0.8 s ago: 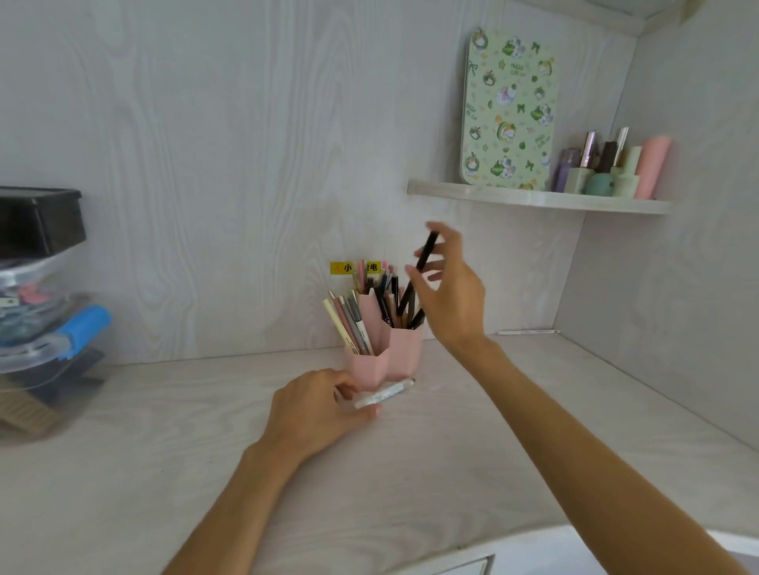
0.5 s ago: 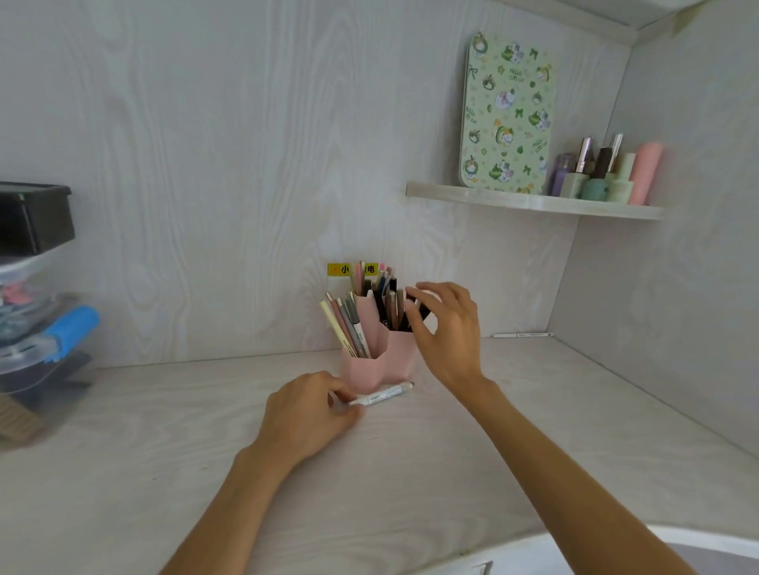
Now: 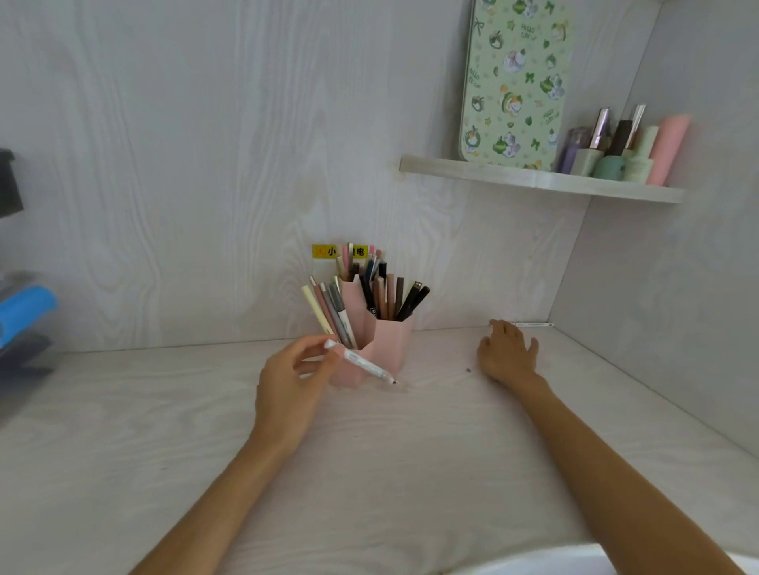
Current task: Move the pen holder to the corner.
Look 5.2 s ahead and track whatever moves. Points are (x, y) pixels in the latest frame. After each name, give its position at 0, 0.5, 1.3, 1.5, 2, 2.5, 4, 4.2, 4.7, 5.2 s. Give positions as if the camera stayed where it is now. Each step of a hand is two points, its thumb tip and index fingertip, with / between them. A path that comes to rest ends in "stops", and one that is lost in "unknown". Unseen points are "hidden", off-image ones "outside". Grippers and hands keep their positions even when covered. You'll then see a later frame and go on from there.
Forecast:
pink pen holder: (371, 346) (371, 346) (371, 346) (371, 346) (371, 346) (371, 346) (367, 345) (370, 346) (519, 350) (547, 333)
white marker pen: (361, 362) (346, 357) (385, 241) (392, 263) (390, 309) (390, 309) (390, 309) (391, 309) (542, 317) (567, 300)
thin white pen: (522, 324) (525, 324) (449, 351) (459, 351) (473, 363) (462, 227) (348, 277) (353, 276) (528, 281) (558, 270)
left hand: (338, 347)/(338, 339) (320, 332)/(319, 325) (381, 203)/(374, 191) (395, 228)/(391, 219) (374, 327)/(375, 289) (351, 339)/(346, 336) (361, 358)/(330, 334) (367, 358)/(350, 341) (509, 347)/(491, 320) (545, 344)/(545, 323)
right hand: (489, 340)/(494, 321) (500, 338)/(500, 329) (437, 364)/(411, 359) (437, 362)/(417, 360) (429, 358)/(422, 355) (482, 211)/(499, 182) (386, 348)/(412, 310) (382, 332)/(404, 312) (551, 347)/(583, 319) (576, 336)/(586, 324)

